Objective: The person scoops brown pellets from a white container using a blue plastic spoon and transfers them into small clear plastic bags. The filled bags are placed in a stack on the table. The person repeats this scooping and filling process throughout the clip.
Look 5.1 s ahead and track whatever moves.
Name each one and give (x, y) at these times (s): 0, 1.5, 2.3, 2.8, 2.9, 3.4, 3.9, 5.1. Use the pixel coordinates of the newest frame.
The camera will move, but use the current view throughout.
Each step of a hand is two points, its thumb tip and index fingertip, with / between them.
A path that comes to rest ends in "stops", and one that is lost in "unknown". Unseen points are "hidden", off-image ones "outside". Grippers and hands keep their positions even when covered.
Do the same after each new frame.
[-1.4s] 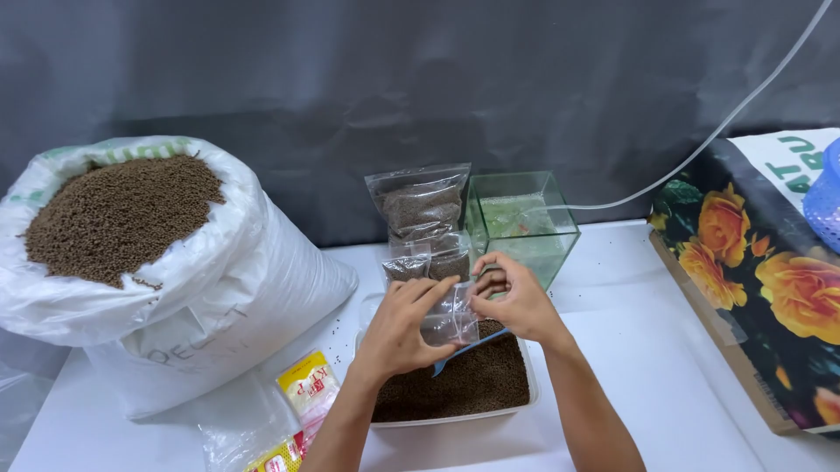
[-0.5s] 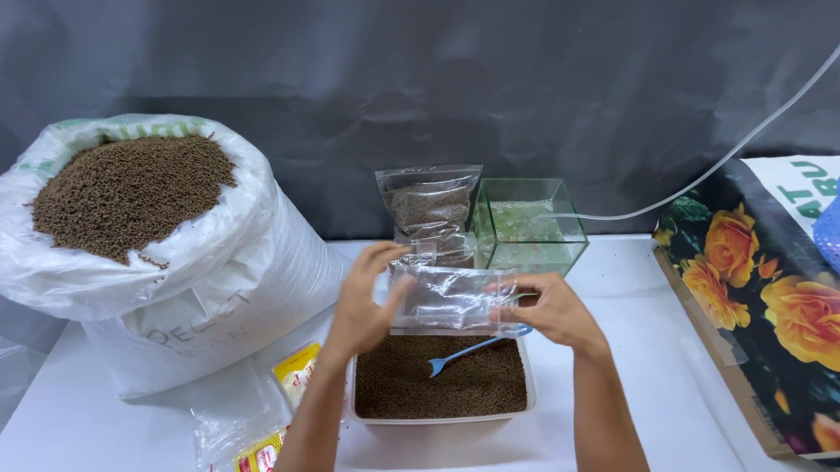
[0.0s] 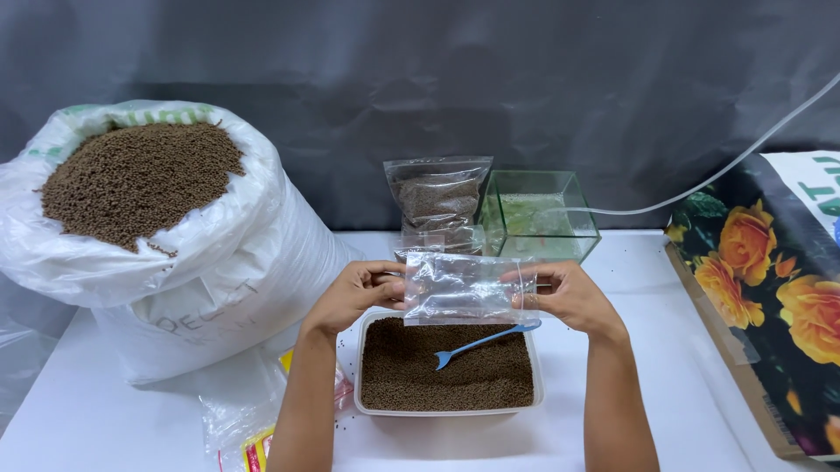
clear zip bag: (469, 290) (468, 285) (463, 270) (463, 266) (464, 271) (461, 283) (464, 282) (470, 270)
left hand: (405, 287)/(416, 270) (406, 291)/(414, 274) (408, 272)/(407, 243) (399, 297)/(403, 243) (408, 286)/(408, 247) (409, 268)/(412, 276) (412, 269)/(414, 270) (424, 273)/(418, 264)
right hand: (508, 304)/(505, 275) (505, 299)/(503, 272) (501, 293)/(499, 263) (507, 291)/(503, 258) (504, 292)/(500, 257) (502, 300)/(493, 277) (508, 294)/(499, 268) (517, 283)/(509, 256)

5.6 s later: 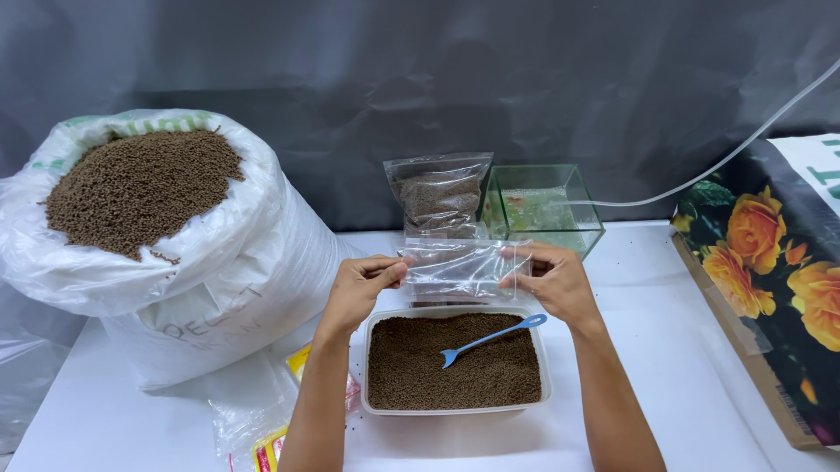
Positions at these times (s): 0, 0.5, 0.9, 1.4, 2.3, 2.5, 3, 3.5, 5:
clear zip bag: (465, 270) (461, 271) (454, 299) (441, 302) (432, 306) (431, 306) (426, 310) (423, 315) (434, 314)
blue plastic spoon: (493, 336) (493, 336) (493, 336) (492, 338) (488, 277) (497, 282) (484, 313) (507, 299) (504, 266)
left hand: (408, 266)/(409, 257) (409, 262)/(387, 252) (476, 340)/(472, 265) (462, 354)/(460, 275) (445, 344)/(453, 280) (449, 354)/(451, 281) (440, 353)/(446, 284) (438, 354)/(447, 288) (457, 356)/(459, 282)
right hand: (499, 288)/(504, 254) (492, 293)/(497, 254) (460, 313)/(467, 276) (524, 336)/(528, 313) (498, 257)/(493, 252) (514, 238)/(502, 243) (480, 269)/(480, 287) (516, 242)/(507, 252) (547, 225)/(533, 233)

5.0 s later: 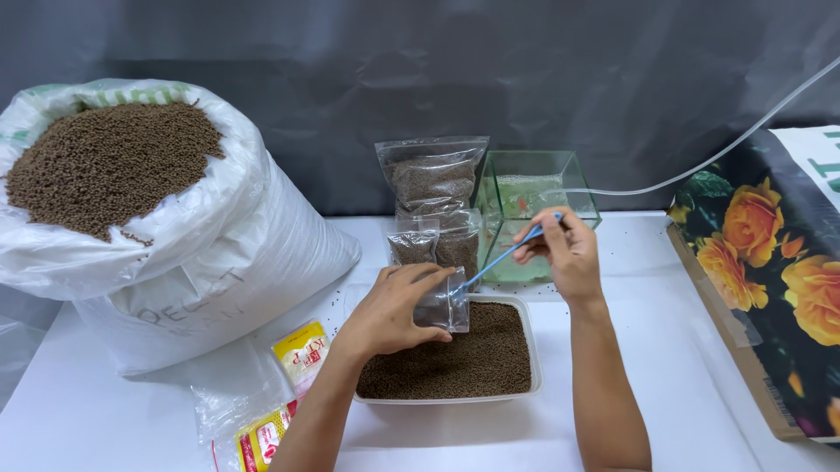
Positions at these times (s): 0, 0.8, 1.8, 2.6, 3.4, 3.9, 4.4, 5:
clear zip bag: (430, 305) (426, 302) (436, 304) (433, 286) (431, 282) (432, 278) (430, 276) (435, 282)
blue plastic spoon: (503, 257) (487, 302) (508, 257) (503, 261) (513, 258) (497, 264) (495, 254) (553, 242)
left hand: (453, 348)/(456, 272) (439, 343)/(449, 267) (453, 344)/(454, 263) (448, 318)/(449, 243) (444, 311)/(445, 239) (445, 309)/(448, 238) (442, 306)/(448, 234) (471, 321)/(456, 243)
right hand: (548, 216)/(533, 223) (487, 253)/(479, 266) (549, 210)/(538, 218) (563, 212)/(547, 225) (582, 205)/(560, 220) (556, 206)/(538, 222) (580, 198)/(556, 210) (639, 192)/(619, 198)

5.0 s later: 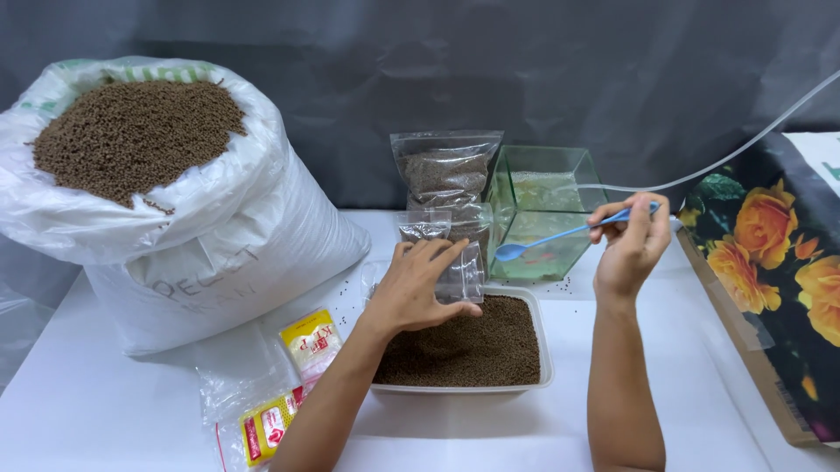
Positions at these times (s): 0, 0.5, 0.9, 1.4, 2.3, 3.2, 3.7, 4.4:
clear zip bag: (448, 279) (452, 284) (455, 293) (433, 257) (400, 246) (492, 324) (489, 320) (483, 322)
blue plastic spoon: (572, 232) (524, 291) (510, 295) (530, 298) (564, 288) stops
small narrow bag of pellets: (423, 233) (423, 233) (423, 233) hidden hidden (432, 243) (438, 244) (440, 242)
left hand: (482, 317)/(469, 242) (476, 323)/(471, 252) (479, 327)/(471, 258) (466, 288)/(447, 220) (436, 276)/(404, 206) (522, 372)/(514, 283) (530, 364)/(520, 283) (454, 253)/(446, 232)
right hand: (650, 197)/(630, 203) (523, 242)/(517, 258) (505, 257)/(499, 261) (515, 287)/(527, 275) (403, 247)/(405, 242) (442, 210)/(427, 221) (444, 214)/(434, 220) (444, 222)/(438, 222)

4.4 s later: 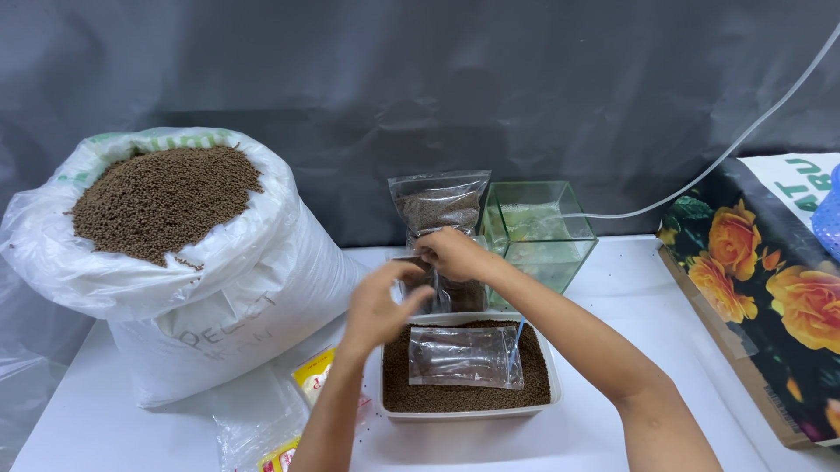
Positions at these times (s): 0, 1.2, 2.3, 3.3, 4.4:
small narrow bag of pellets: (415, 282) (404, 288) (409, 290) (381, 244) (373, 234)
left hand: (432, 290)/(423, 270) (389, 259)/(393, 263) (399, 267)/(400, 269) (391, 262)/(357, 237) (407, 270)/(386, 247)
right hand: (423, 259)/(418, 258) (415, 264)/(411, 261) (429, 265)/(426, 267) (397, 221)/(391, 221) (395, 212)/(388, 212)

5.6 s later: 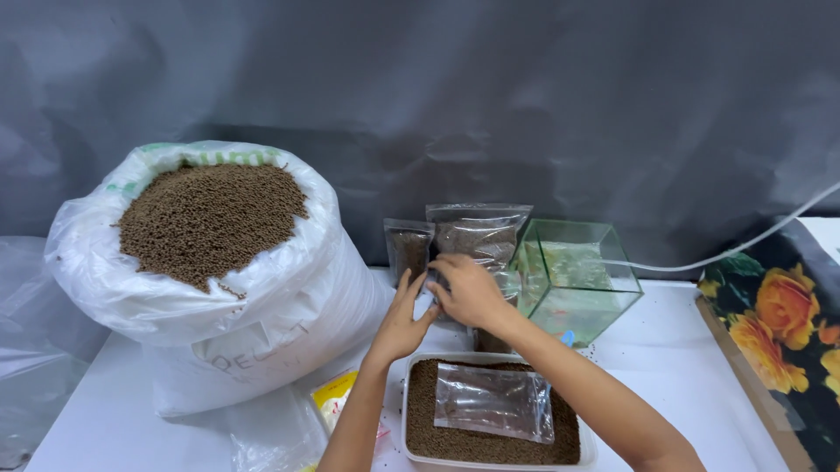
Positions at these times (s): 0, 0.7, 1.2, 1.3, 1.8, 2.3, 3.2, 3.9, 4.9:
clear zip bag: (492, 401) (506, 382) (506, 377) (508, 377) (512, 375) (490, 362) (489, 370) (485, 360) (482, 339)
blue plastic spoon: (566, 341) (561, 349) (559, 353) (564, 354) (593, 356) (577, 354) (572, 365) (573, 318) (558, 353)
left hand: (436, 307)/(425, 276) (519, 396)/(515, 345) (525, 414)/(527, 357) (527, 415)/(528, 356) (537, 420)/(534, 345) (514, 401)/(507, 329) (510, 413)/(513, 344) (507, 405)/(503, 327) (493, 385)/(494, 309)
right hand: (431, 283)/(431, 265) (535, 325)/(531, 310) (552, 315)/(556, 311) (557, 317)/(559, 312) (607, 319)/(599, 315) (595, 315)/(583, 313) (581, 311)/(573, 309) (596, 271)/(592, 272) (560, 304)/(545, 314)

